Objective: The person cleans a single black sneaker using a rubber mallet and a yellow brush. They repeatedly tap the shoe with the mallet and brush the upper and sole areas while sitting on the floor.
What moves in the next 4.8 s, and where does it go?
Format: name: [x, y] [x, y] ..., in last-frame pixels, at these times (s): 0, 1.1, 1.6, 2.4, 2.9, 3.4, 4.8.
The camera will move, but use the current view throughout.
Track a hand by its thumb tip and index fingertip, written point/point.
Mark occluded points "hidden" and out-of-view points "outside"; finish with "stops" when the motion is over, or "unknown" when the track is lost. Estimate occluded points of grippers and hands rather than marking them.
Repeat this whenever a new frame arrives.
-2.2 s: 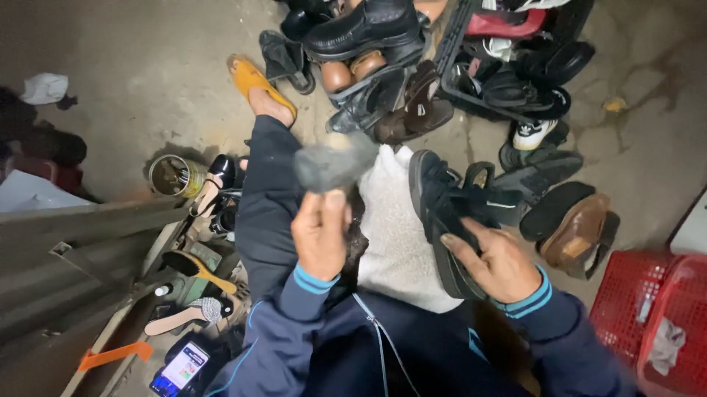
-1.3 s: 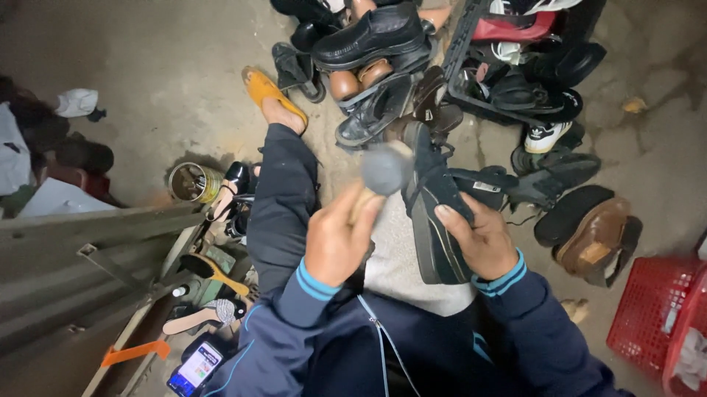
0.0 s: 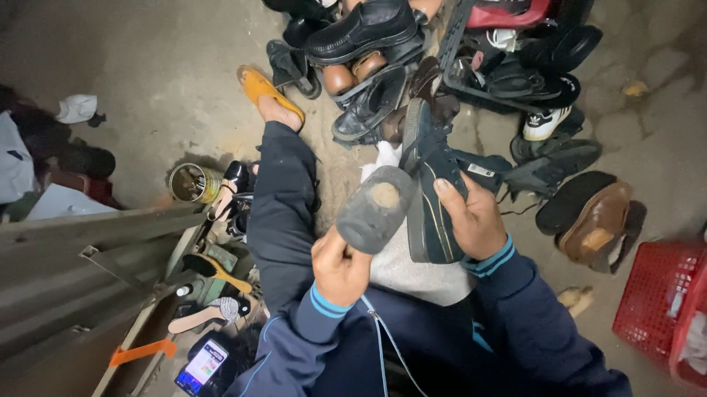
black sneaker: [435, 182] [440, 168] [453, 152] [455, 149] [453, 145] [455, 155] [464, 198]
rubber mallet: [376, 211] [391, 196] [392, 207] [391, 226] [384, 225] [376, 202] [408, 224]
left hand: [361, 239]/[363, 230] [378, 222]/[377, 200] [372, 235]/[375, 218] [372, 248]/[373, 222] [372, 246]/[372, 230] [362, 224]/[367, 231] [389, 244]/[394, 225]
right hand: [436, 176]/[425, 168] [450, 176]/[440, 160] [458, 168]/[447, 160] [473, 166]/[467, 146] [457, 160]/[478, 132] [421, 213]/[434, 190] [467, 198]/[469, 188]

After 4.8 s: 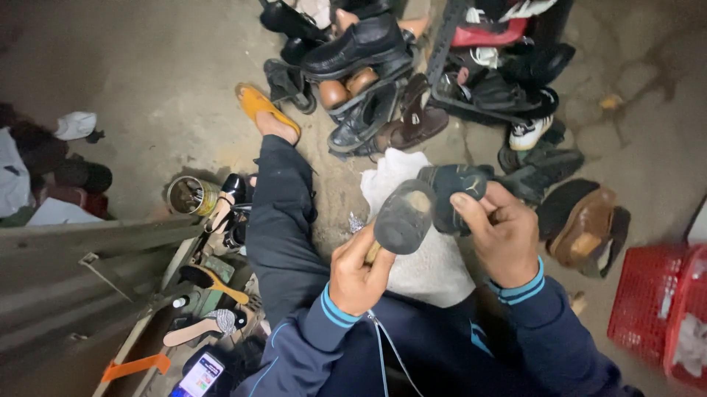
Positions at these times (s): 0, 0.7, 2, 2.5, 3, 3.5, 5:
black sneaker: [455, 193] [431, 197] [425, 201] [428, 196] [457, 169] [467, 167] [461, 200]
rubber mallet: [404, 217] [388, 212] [377, 197] [376, 201] [385, 207] [389, 217] [368, 210]
left hand: [386, 237]/[391, 219] [373, 237]/[366, 211] [370, 223]/[375, 220] [363, 229]/[360, 248] [375, 237]/[374, 213] [374, 247]/[373, 222] [359, 237]/[367, 230]
right hand: [459, 192]/[460, 185] [429, 147]/[426, 144] [423, 167]/[436, 147] [419, 170]/[419, 179] [462, 159]/[468, 169] [484, 159]/[487, 166] [450, 222]/[445, 217]

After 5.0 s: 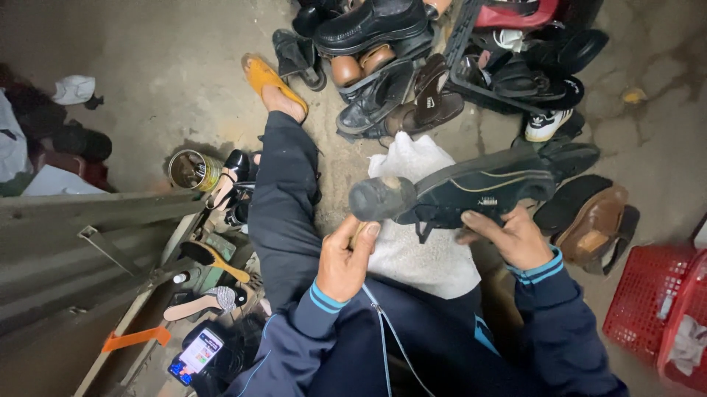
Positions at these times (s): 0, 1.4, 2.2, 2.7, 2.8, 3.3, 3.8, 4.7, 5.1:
black sneaker: [477, 193] [464, 200] [457, 191] [457, 191] [453, 191] [463, 200] [452, 198] stops
rubber mallet: [381, 198] [373, 191] [346, 163] [382, 168] [367, 163] [390, 177] [398, 190] [403, 196] [412, 202]
left hand: [370, 226]/[378, 219] [366, 218]/[368, 240] [341, 193]/[357, 199] [374, 190]/[378, 219] [365, 193]/[378, 204] [378, 208]/[382, 194] [380, 219]/[380, 192] [388, 225]/[385, 195] [395, 229]/[393, 197]
right hand: [463, 215]/[458, 209] [482, 182]/[474, 200] [474, 236]/[476, 200] [464, 227]/[466, 204] [458, 226]/[458, 205] [471, 214]/[474, 230] [451, 200]/[444, 204] [453, 214]/[450, 220] [455, 207]/[455, 235]

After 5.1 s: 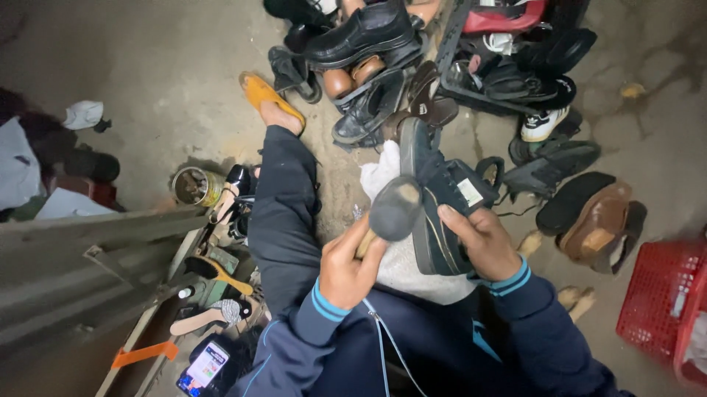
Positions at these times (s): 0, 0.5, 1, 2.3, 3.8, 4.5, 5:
black sneaker: [440, 196] [439, 193] [439, 192] [441, 176] [464, 147] stops
rubber mallet: [395, 208] [397, 218] [395, 219] [380, 212] [384, 215] [383, 225] [384, 223]
left hand: [380, 236]/[376, 205] [379, 240]/[379, 214] [384, 244]/[379, 222] [367, 241]/[372, 233] [371, 239]/[366, 216] stops
right hand: [443, 211]/[447, 238] [441, 207]/[457, 244] [445, 210]/[454, 244] [439, 194]/[451, 240] [446, 178]/[446, 216] [464, 172]/[454, 195] [458, 166]/[449, 194]

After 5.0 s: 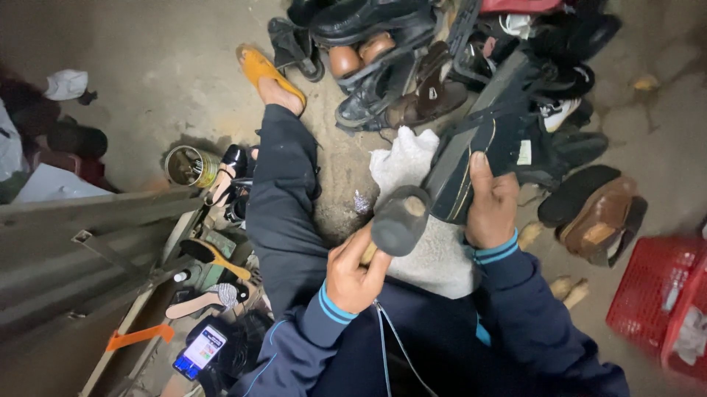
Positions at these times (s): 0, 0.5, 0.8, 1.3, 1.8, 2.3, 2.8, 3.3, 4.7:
black sneaker: [486, 138] [485, 140] [478, 146] [457, 173] [455, 180] [452, 187] [449, 207] [453, 202] [459, 229]
rubber mallet: [400, 222] [406, 227] [403, 221] [396, 219] [402, 212] [402, 207] [377, 174] [386, 165] [267, 295]
left hand: [384, 241]/[387, 215] [389, 247]/[391, 222] [390, 243]/[392, 219] [384, 242]/[385, 220] [390, 235]/[387, 210] [390, 230]/[384, 202] [373, 204]/[375, 212] [376, 201]/[378, 197] [285, 329]/[279, 310]
right hand: [476, 161]/[463, 190] [470, 169]/[461, 172] [471, 180]/[461, 166] [451, 196]/[442, 186] [440, 202]/[438, 191] [442, 211]/[436, 191] [448, 230]/[437, 214] [455, 240]/[455, 231] [460, 250]/[457, 213]

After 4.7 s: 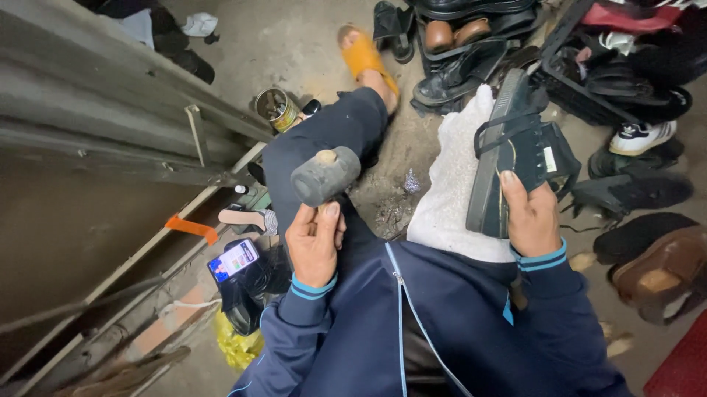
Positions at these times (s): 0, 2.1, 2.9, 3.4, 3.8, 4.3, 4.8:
black sneaker: [517, 154] [553, 185] [518, 139] [506, 143] stops
rubber mallet: [325, 176] [324, 219] hidden hidden hidden hidden hidden
yellow shoe brush: hidden [280, 190] [287, 153] [459, 162] [456, 112] [456, 112] [459, 126]
left hand: [331, 208]/[331, 192] [299, 195]/[300, 203] [308, 144]/[307, 147] [465, 162]/[470, 125] [479, 124]/[480, 85] [467, 107]/[469, 62] [468, 113]/[479, 69]
right hand: [513, 171]/[518, 143] [587, 177]/[575, 187] [537, 163]/[520, 178] [539, 177]/[523, 189] [534, 161]/[513, 151] [485, 163]/[497, 178] [482, 160]/[495, 174]

